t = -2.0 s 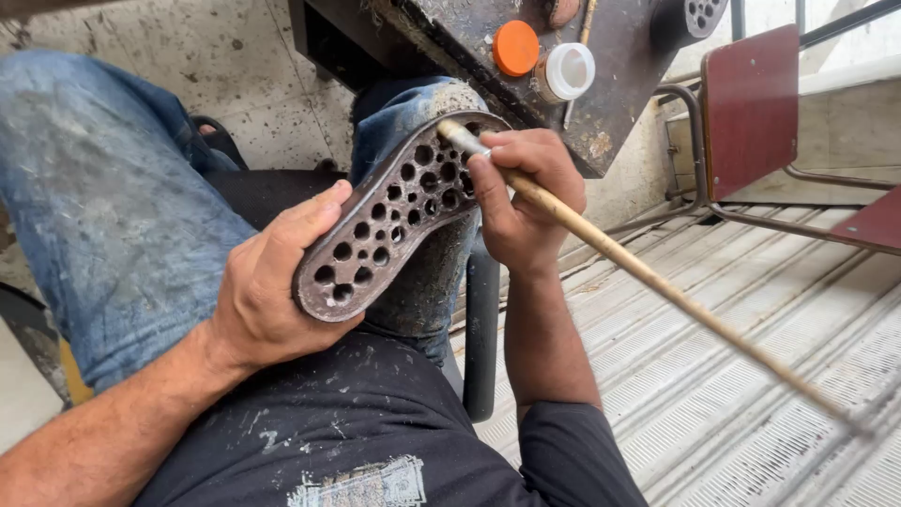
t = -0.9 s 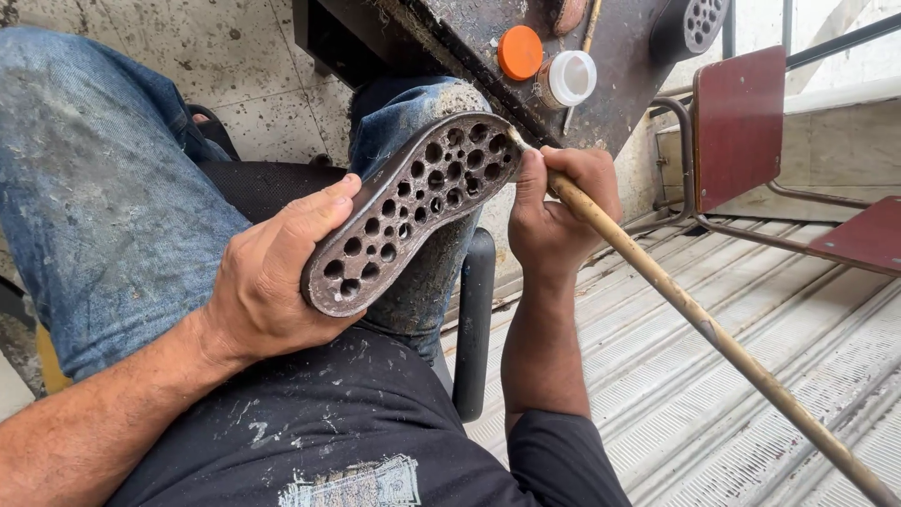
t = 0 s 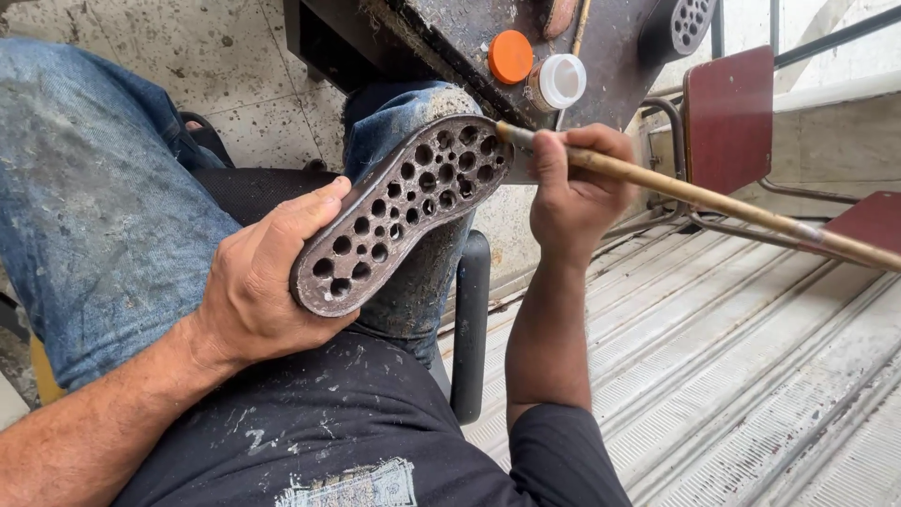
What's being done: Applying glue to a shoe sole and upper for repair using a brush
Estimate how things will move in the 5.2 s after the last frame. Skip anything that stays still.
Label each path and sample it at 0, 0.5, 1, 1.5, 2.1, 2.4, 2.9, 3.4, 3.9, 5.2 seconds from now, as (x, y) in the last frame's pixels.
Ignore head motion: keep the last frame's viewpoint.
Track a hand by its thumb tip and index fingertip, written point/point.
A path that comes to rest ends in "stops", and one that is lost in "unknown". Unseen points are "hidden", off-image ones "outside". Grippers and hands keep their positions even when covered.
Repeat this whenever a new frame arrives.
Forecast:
long wooden-handled glue brush: (690, 194) (608, 275) (769, 166) (755, 82) (665, 168) (595, 241) (606, 233) (529, 350) (603, 292) (641, 269)
left hand: (366, 269)/(330, 204) (370, 287)/(331, 201) (365, 269)/(329, 203) (362, 273)/(331, 200) (363, 291)/(335, 193) (375, 270)/(330, 196) (371, 273)/(330, 198) (372, 278)/(332, 197) (366, 285)/(333, 195) (367, 271)/(331, 191)
right hand: (545, 132)/(569, 141) (441, 196)/(456, 198) (646, 101)/(650, 120) (592, 74)/(606, 69) (656, 112)/(642, 129) (463, 236)/(484, 219) (445, 176)/(467, 176) (378, 292)/(392, 288) (438, 185)/(450, 193) (493, 154)/(511, 164)

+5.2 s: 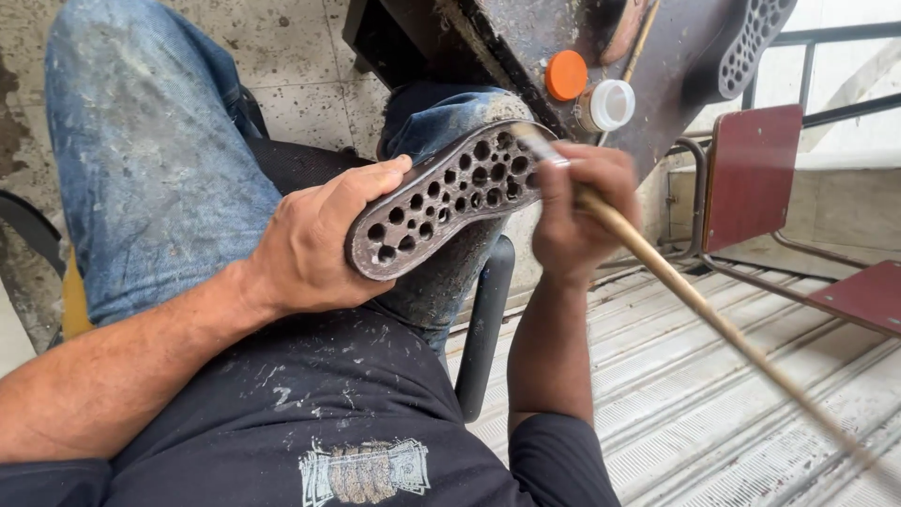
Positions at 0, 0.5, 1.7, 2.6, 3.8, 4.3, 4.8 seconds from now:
dark brown shoe sole with round holes: (450, 196) (451, 197) (459, 201) (452, 180) (459, 176) (463, 171) (460, 179)
long wooden-handled glue brush: (676, 284) (713, 263) (721, 298) (760, 165) (648, 259) (599, 301) (665, 239)
left hand: (413, 250)/(397, 168) (415, 243)/(394, 172) (414, 252)/(402, 175) (402, 228)/(377, 142) (409, 222)/(391, 140) stops
right hand: (549, 158)/(565, 169) (604, 159)/(615, 173) (661, 202)/(663, 204) (671, 124)/(693, 119) (506, 166)/(524, 178) (422, 257)/(436, 251) (522, 156)/(539, 164)

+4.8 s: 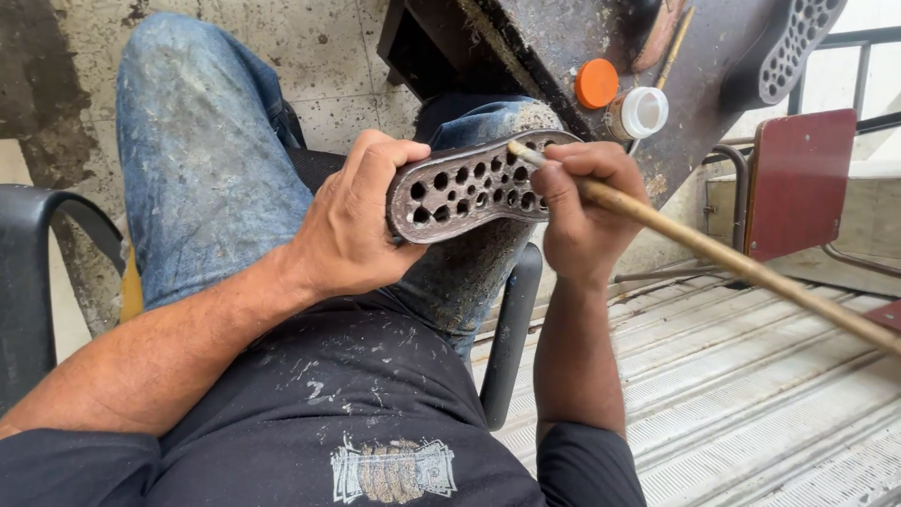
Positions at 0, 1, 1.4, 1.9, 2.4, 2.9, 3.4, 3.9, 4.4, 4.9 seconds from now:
dark brown shoe sole with round holes: (487, 184) (487, 182) (495, 180) (466, 283) (452, 288) (453, 287) (452, 288) (451, 288) (468, 296) (463, 253)
long wooden-handled glue brush: (697, 245) (713, 251) (630, 311) (747, 311) (700, 304) (735, 243) (721, 238) (696, 261) (879, 138) (806, 170)
left hand: (437, 223)/(420, 150) (431, 221)/(420, 150) (442, 218)/(425, 148) (429, 177)/(469, 152) (474, 184)/(499, 172) (468, 188)/(491, 177) (471, 188)/(496, 176) (473, 190)/(499, 175) (455, 278)/(499, 233) (440, 207)/(495, 197)
right hand: (549, 162)/(565, 170) (563, 154)/(579, 162) (458, 222)/(470, 227) (590, 210)/(622, 211) (535, 215)/(552, 224) (585, 181)/(609, 189) (559, 200)/(582, 210) (489, 281)/(516, 282) (689, 120)/(698, 106) (715, 129)/(736, 124)

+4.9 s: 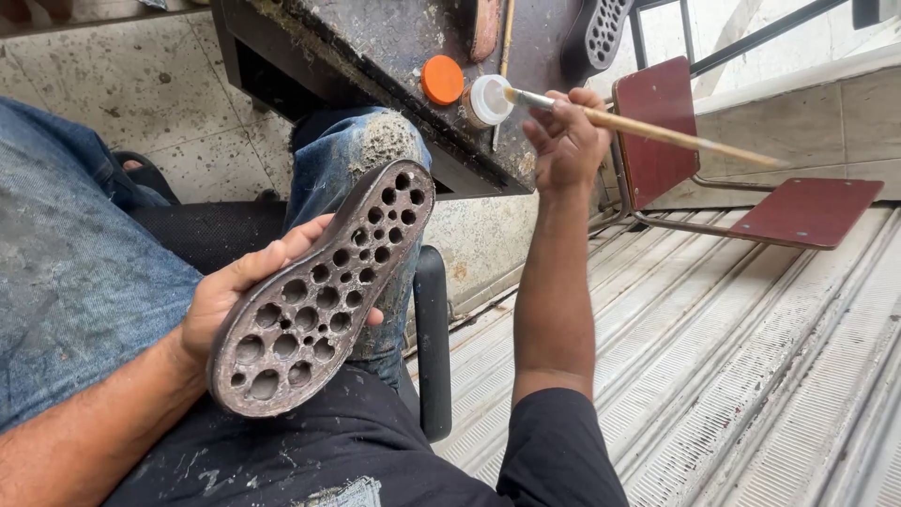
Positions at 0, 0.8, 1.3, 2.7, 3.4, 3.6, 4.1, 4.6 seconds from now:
dark brown shoe sole with round holes: (327, 284) (332, 281) (334, 284) (340, 284) stops
long wooden-handled glue brush: (633, 127) (558, 261) (589, 266) (574, 238) (586, 211) (570, 229) (584, 272) (612, 204)
left hand: (282, 246)/(350, 219) (289, 254)/(349, 221) (292, 261)/(350, 222) (312, 262)/(361, 218) stops
right hand: (555, 105)/(570, 97) (414, 251)/(435, 237) (439, 186)/(458, 192) (428, 201)/(454, 214) (455, 192)/(484, 203) (418, 232)/(451, 247) (424, 210)/(445, 221) (489, 172)/(511, 179)

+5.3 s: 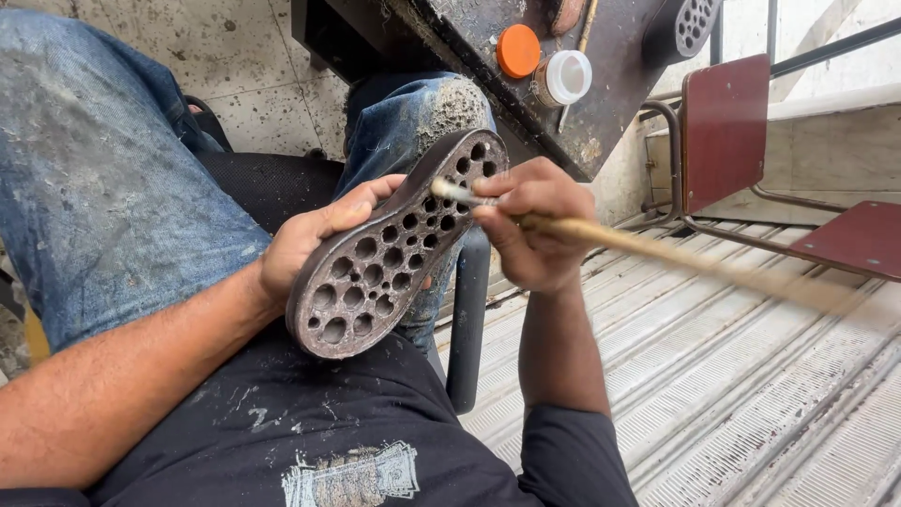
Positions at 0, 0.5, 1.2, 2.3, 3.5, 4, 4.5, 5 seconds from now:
dark brown shoe sole with round holes: (398, 242) (417, 189) (443, 162) (442, 170) (438, 171) (445, 168) (442, 170) (438, 172)
long wooden-handled glue brush: (655, 253) (771, 109) (667, 131) (678, 200) (704, 175) (611, 271) (572, 316) (685, 216)
left hand: (373, 210)/(422, 182) (375, 148)/(419, 142) (381, 110)/(460, 146) (387, 133)/(450, 141) stops
right hand: (470, 208)/(500, 212) (617, 85)/(624, 73) (640, 94)/(637, 93) (528, 121)/(551, 129) (557, 82)/(578, 101) (445, 177)/(467, 197) (416, 209)/(440, 223) (526, 105)/(546, 127)

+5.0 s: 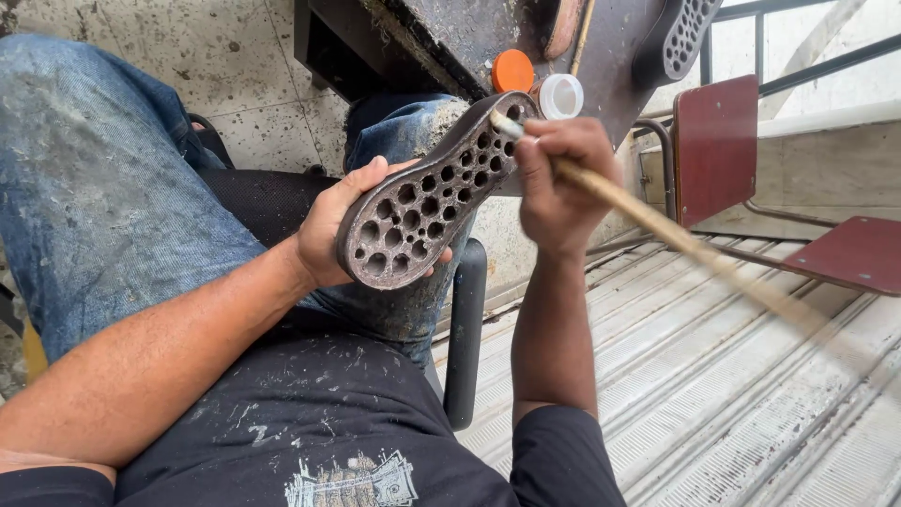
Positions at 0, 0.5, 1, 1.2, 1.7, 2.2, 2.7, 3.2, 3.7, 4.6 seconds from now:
long wooden-handled glue brush: (676, 237) (690, 201) (709, 148) (680, 195) (749, 135) (704, 144) (665, 229) (568, 256) (593, 302) (627, 297)
left hand: (386, 159)/(443, 159) (388, 161)/(444, 159) (392, 162)/(447, 160) (389, 161)/(445, 160) (359, 159)/(445, 193) (370, 157)/(450, 192) (374, 153)/(453, 201) (377, 164)/(436, 193) (374, 158)/(447, 201) (372, 162)/(446, 203)
right hand: (522, 130)/(541, 151) (532, 142)/(549, 160) (572, 117)/(590, 128) (477, 190)/(511, 191) (596, 102)/(608, 98) (632, 109)/(643, 106) (651, 201)/(612, 197) (407, 230)/(437, 218) (465, 194)/(489, 205) (492, 188)/(511, 203)

